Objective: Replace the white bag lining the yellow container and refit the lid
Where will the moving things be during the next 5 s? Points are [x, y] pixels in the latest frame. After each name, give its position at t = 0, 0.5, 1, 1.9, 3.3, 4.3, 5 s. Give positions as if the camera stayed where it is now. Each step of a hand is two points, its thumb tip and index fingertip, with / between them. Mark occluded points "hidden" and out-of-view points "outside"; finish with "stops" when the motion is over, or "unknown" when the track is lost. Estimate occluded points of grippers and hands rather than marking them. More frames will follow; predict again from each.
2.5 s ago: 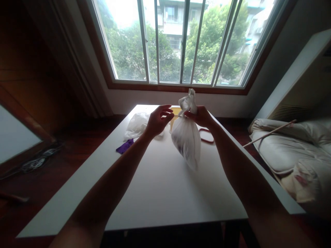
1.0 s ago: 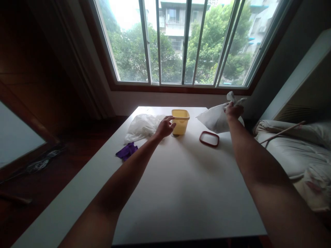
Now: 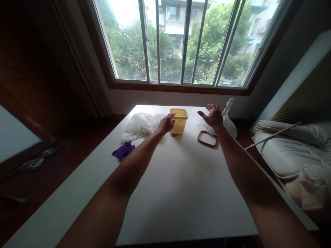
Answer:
yellow plastic container: [179, 121] [178, 121] [177, 126] [174, 138] [177, 140] stops
purple cloth: [124, 151] [124, 151] [124, 151] [124, 151] [123, 155] [161, 134] [179, 133]
left hand: [174, 120]/[176, 114] [174, 118]/[177, 117] [172, 121]/[176, 120] [170, 133]/[174, 132] [138, 147]/[135, 147] [163, 119]/[159, 120] [173, 124]/[170, 121]
right hand: [198, 111]/[208, 106] [190, 119]/[192, 116] [186, 122]/[186, 116] [183, 134]/[184, 132] [185, 133]/[185, 130] [174, 133]/[173, 130] [178, 127]/[179, 124]

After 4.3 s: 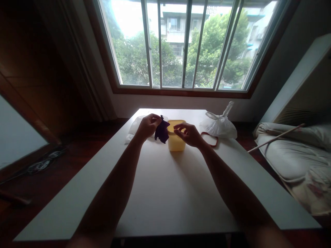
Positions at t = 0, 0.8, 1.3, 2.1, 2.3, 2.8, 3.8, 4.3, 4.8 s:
yellow plastic container: [176, 136] [176, 136] [176, 136] [175, 135] [175, 132] [178, 133] [185, 139] stops
purple cloth: [162, 131] [178, 129] [184, 127] [183, 130] [182, 131] [177, 139] [179, 143] [178, 145] [181, 145]
left hand: [163, 119]/[160, 120] [173, 122]/[170, 120] [173, 138]/[164, 121] [174, 145]/[166, 121] [174, 144]/[164, 120] [175, 146]/[166, 123] [176, 148]/[176, 128] stops
right hand: [174, 131]/[173, 129] [178, 126]/[178, 123] [188, 124]/[186, 121] [187, 127]/[183, 124] [187, 128]/[182, 124] [182, 139]/[174, 139] [180, 149]/[179, 146] [180, 149]/[174, 151] [186, 150]/[184, 152]

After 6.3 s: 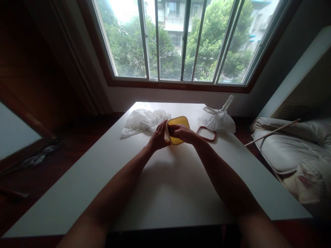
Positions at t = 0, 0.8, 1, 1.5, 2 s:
purple cloth: [172, 130] [172, 130] [172, 129] [171, 137] [175, 137]
right hand: [174, 136]/[164, 128] [174, 136]/[164, 130] [175, 134]/[165, 128] [177, 140]/[171, 144] [182, 140]/[181, 143]

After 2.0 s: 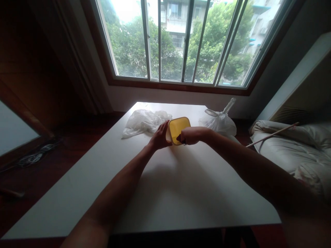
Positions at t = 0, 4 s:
right hand: [187, 142]/[186, 145] [187, 139]/[184, 138]

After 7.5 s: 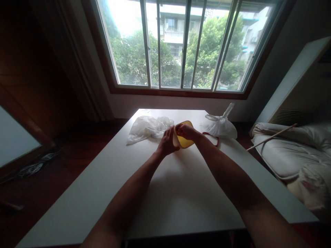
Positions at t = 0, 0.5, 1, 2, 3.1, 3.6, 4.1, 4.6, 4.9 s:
purple cloth: hidden hidden [180, 139] [182, 143] [186, 129] [188, 134] [190, 134] [192, 133] [194, 133]

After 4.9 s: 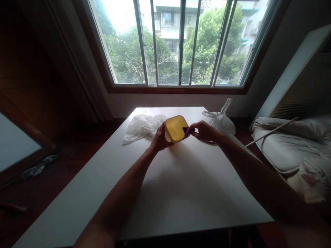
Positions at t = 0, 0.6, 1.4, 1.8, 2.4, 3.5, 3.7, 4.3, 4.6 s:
purple cloth: [187, 130] [198, 122] [194, 129] [192, 129] [193, 132] stops
empty white plastic bag: [143, 129] [143, 129] [143, 129] [143, 129] [143, 129] [143, 128] [141, 132] [141, 148] [141, 148]
left hand: [174, 143]/[166, 121] [175, 141]/[168, 120] [173, 134]/[167, 116] [172, 133]/[166, 116] [167, 132]/[162, 120] [147, 132]/[151, 127] [146, 131]/[151, 129] [148, 147]/[146, 141] [141, 144]/[141, 145]
right hand: [190, 133]/[185, 132] [200, 121]/[197, 120] [193, 128]/[192, 126] [193, 130]/[191, 125] [194, 130]/[192, 126] [179, 125]/[175, 122] [165, 139]/[160, 135] [167, 140]/[165, 134] [170, 137]/[168, 132]

